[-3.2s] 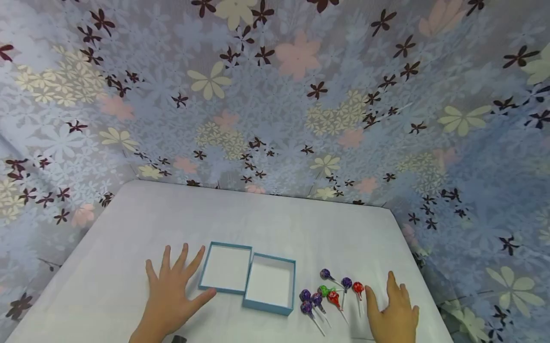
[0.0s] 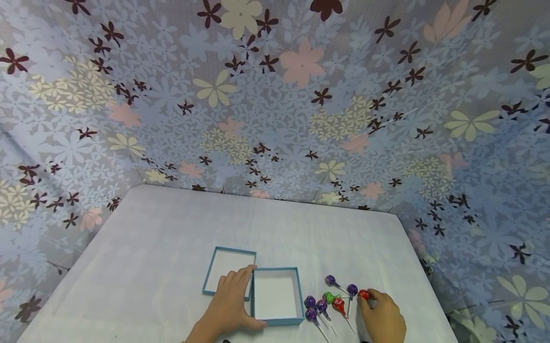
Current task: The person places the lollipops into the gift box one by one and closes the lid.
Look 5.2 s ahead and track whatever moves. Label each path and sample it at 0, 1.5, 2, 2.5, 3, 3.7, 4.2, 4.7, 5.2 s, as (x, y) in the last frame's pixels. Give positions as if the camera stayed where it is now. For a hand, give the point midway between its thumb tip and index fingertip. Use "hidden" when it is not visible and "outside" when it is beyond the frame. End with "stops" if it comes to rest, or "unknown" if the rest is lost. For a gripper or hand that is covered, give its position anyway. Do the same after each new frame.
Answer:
red lollipop: (364, 295) (354, 285) (328, 274) (291, 274) (274, 275) (266, 277) (264, 277) stops
right hand: (371, 294) (361, 284) (334, 272) (299, 271) (282, 273) (273, 275) (271, 275) stops

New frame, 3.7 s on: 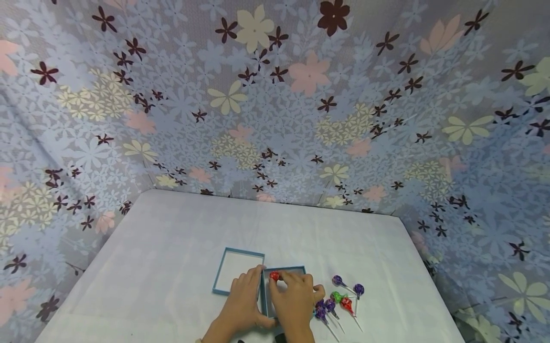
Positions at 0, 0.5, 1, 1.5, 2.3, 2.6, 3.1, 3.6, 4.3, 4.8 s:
right hand: (281, 274) (280, 274) (277, 275) (276, 277) (276, 278) (276, 279) (276, 281) (276, 282) stops

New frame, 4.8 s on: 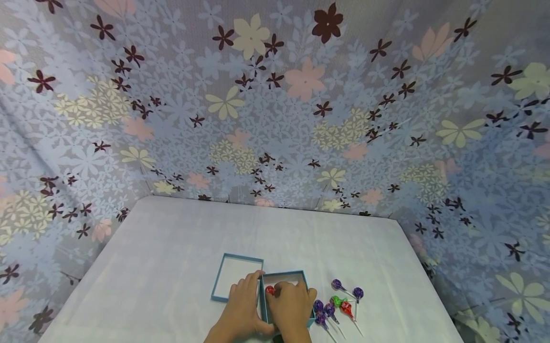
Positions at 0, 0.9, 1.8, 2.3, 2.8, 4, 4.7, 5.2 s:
right hand: (277, 291) (285, 282) (303, 269) (329, 272) (361, 281) (370, 291) stops

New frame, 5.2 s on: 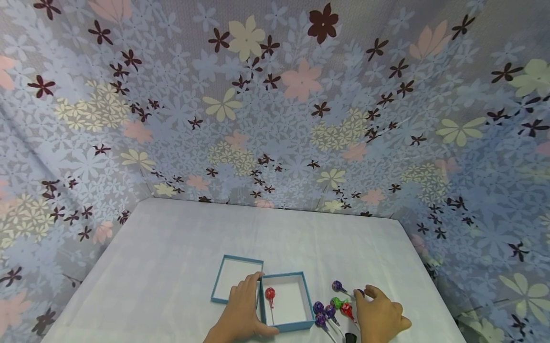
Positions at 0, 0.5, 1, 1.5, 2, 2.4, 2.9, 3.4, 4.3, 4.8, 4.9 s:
purple lollipop: (360, 293) (362, 293) (362, 293) (363, 294) (363, 294) (363, 292) (362, 290) (349, 283) (323, 274) (308, 273) (304, 272)
right hand: (371, 292) (372, 294) (373, 294) (373, 296) (372, 296) (373, 295) (373, 292) (358, 284) (330, 271) (315, 271) (311, 271)

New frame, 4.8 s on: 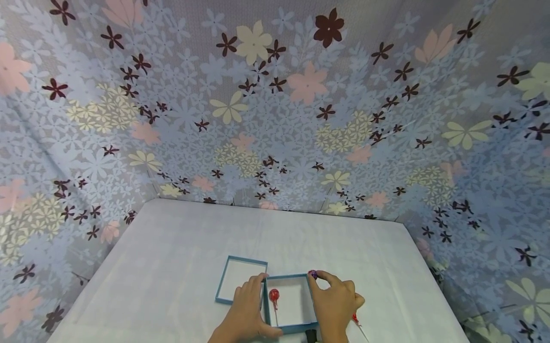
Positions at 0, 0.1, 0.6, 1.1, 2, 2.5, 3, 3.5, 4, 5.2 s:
purple lollipop: (313, 274) (309, 274) (299, 277) (289, 282) (286, 286) (285, 288) (285, 288) stops
right hand: (319, 272) (316, 273) (305, 276) (294, 280) (290, 285) (290, 286) stops

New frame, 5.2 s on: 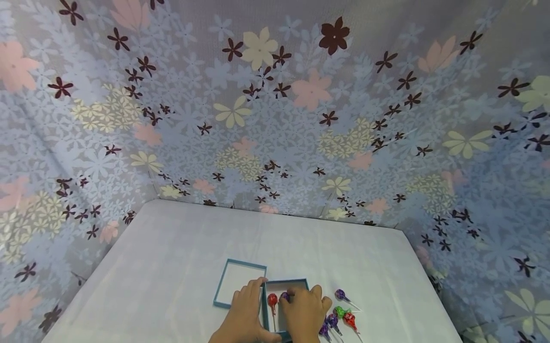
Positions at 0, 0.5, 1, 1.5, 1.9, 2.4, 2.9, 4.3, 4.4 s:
right hand: (291, 295) (291, 293) (311, 278) (343, 281) (349, 287) (349, 288) (350, 288) (350, 296) (349, 296)

